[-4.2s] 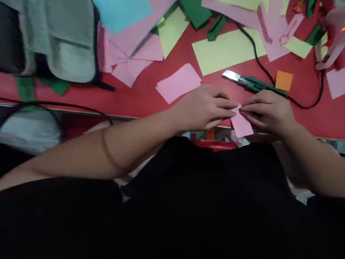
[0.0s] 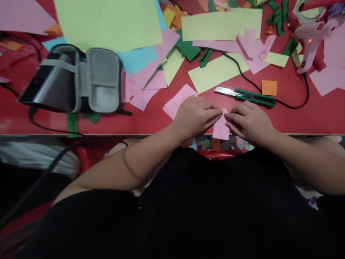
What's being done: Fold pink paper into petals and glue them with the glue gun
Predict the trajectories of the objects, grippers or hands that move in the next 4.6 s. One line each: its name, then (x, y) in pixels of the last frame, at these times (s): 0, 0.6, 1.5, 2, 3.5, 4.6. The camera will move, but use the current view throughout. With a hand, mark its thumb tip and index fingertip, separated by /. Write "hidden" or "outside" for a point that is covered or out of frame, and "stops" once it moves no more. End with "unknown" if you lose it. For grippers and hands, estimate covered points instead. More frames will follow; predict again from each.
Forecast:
pink paper folded into a petal: (222, 125) (221, 126) (221, 127) (221, 126) (233, 97) (232, 115)
left hand: (223, 115)/(220, 114) (221, 115)/(221, 115) (219, 119)/(222, 118) (216, 123)/(219, 123) (225, 104)/(224, 109) (227, 129)/(233, 125)
right hand: (226, 121)/(223, 118) (226, 121)/(223, 119) (225, 120)/(220, 117) (226, 121)/(222, 119) (234, 106)/(236, 100) (236, 108)/(232, 98)

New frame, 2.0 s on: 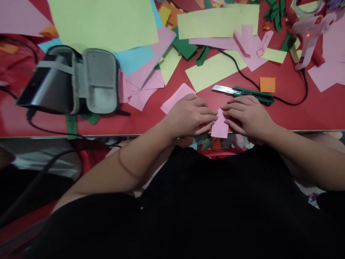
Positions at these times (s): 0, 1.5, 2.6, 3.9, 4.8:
pink paper folded into a petal: (220, 124) (231, 95) (230, 113) (235, 119) (230, 118)
left hand: (214, 121)/(217, 121) (223, 102)/(222, 107) (226, 127)/(231, 123) (222, 139)/(234, 126) (217, 134)/(226, 128)
right hand: (224, 119)/(220, 117) (232, 104)/(234, 98) (234, 106)/(230, 96) (236, 107)/(229, 110) (233, 113)/(227, 114)

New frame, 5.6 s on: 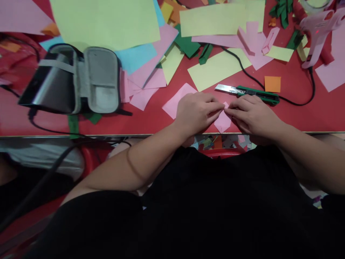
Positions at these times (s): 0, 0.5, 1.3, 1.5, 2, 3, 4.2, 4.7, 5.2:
pink paper folded into a petal: (223, 119) (223, 119) (224, 121) (223, 121) (224, 122) (226, 123) (230, 112) stops
left hand: (221, 107)/(223, 109) (223, 110)/(222, 111) (221, 113)/(224, 111) (220, 113)/(225, 111) (219, 115)/(224, 114) (218, 112)/(215, 112) (221, 107)/(224, 107) (221, 108)/(222, 109) (220, 109)/(220, 112)
right hand: (230, 115)/(222, 113) (230, 116)/(223, 116) (232, 115)/(219, 113) (233, 116)/(219, 113) (231, 115)/(220, 114) (222, 133)/(222, 114) (240, 108)/(237, 110) (238, 109)/(234, 110) (242, 111)/(233, 111)

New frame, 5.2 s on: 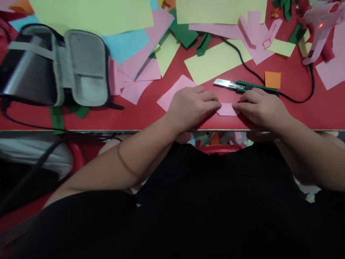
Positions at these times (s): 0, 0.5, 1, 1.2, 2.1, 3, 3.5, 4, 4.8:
pink paper folded into a petal: (227, 109) (230, 109) (233, 112) (233, 113) (233, 112) (233, 107) (233, 108) (231, 106) (232, 105)
left hand: (218, 105)/(219, 108) (216, 106)/(218, 106) (221, 106)/(217, 108) (222, 106)/(220, 105) (223, 115)/(222, 105) (222, 107)/(221, 101) (223, 109)/(222, 109) (220, 108)/(219, 110) (219, 104)/(216, 107)
right hand: (240, 107)/(231, 107) (242, 113)/(233, 106) (238, 106)/(233, 107) (238, 106)/(232, 107) (235, 114)/(234, 106) (235, 113)/(233, 100) (236, 109)/(233, 111) (237, 107)/(234, 109) (235, 103)/(235, 106)

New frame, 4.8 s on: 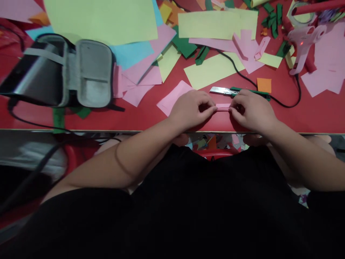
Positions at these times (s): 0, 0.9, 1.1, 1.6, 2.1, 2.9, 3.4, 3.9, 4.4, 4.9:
pink paper folded into a petal: (223, 107) (221, 106) (221, 107) (222, 106) (219, 107) (220, 109) (260, 27) stops
small pink paper rectangle: (172, 97) (172, 97) (172, 97) (172, 97) (172, 97) (172, 97) (176, 98) (179, 100) (175, 79) (223, 110)
left hand: (215, 108)/(212, 111) (212, 107)/(212, 109) (214, 106)/(217, 107) (210, 120)/(221, 110) (209, 125)/(221, 110) (213, 109)/(216, 105) (197, 96)/(193, 87) (184, 94)/(179, 91) (171, 70)/(171, 71) (219, 111)/(218, 104)
right hand: (229, 108)/(230, 110) (232, 107)/(227, 108) (230, 108)/(223, 112) (231, 111)/(223, 110) (230, 120)/(218, 113) (224, 110)/(228, 110) (260, 74)/(269, 53) (227, 113)/(222, 111) (226, 114)/(222, 111) (221, 110)/(227, 103)

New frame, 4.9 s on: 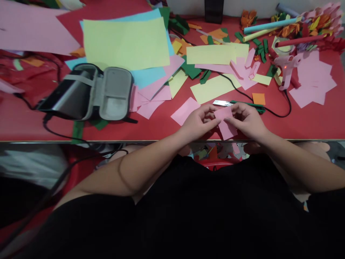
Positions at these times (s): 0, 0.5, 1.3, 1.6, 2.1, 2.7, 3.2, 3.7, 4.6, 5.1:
small pink paper rectangle: (225, 120) (225, 115) (222, 113) (223, 115) (223, 116) (222, 117) (223, 118) (217, 120) (221, 120) (224, 125)
left hand: (221, 122)/(220, 115) (213, 114)/(211, 111) (218, 119)/(210, 107) (219, 119)/(216, 115) (217, 114)/(214, 119) (219, 113)/(213, 119) (219, 116)/(213, 119) (222, 122)/(215, 123) (216, 122)/(209, 131) (216, 126)/(209, 135)
right hand: (222, 120)/(228, 115) (224, 122)/(229, 111) (223, 121)/(228, 115) (224, 119)/(230, 114) (223, 119)/(230, 116) (224, 117)/(231, 117) (226, 118)/(234, 112) (227, 121)/(232, 113) (224, 123)/(222, 113) (223, 126)/(227, 129)

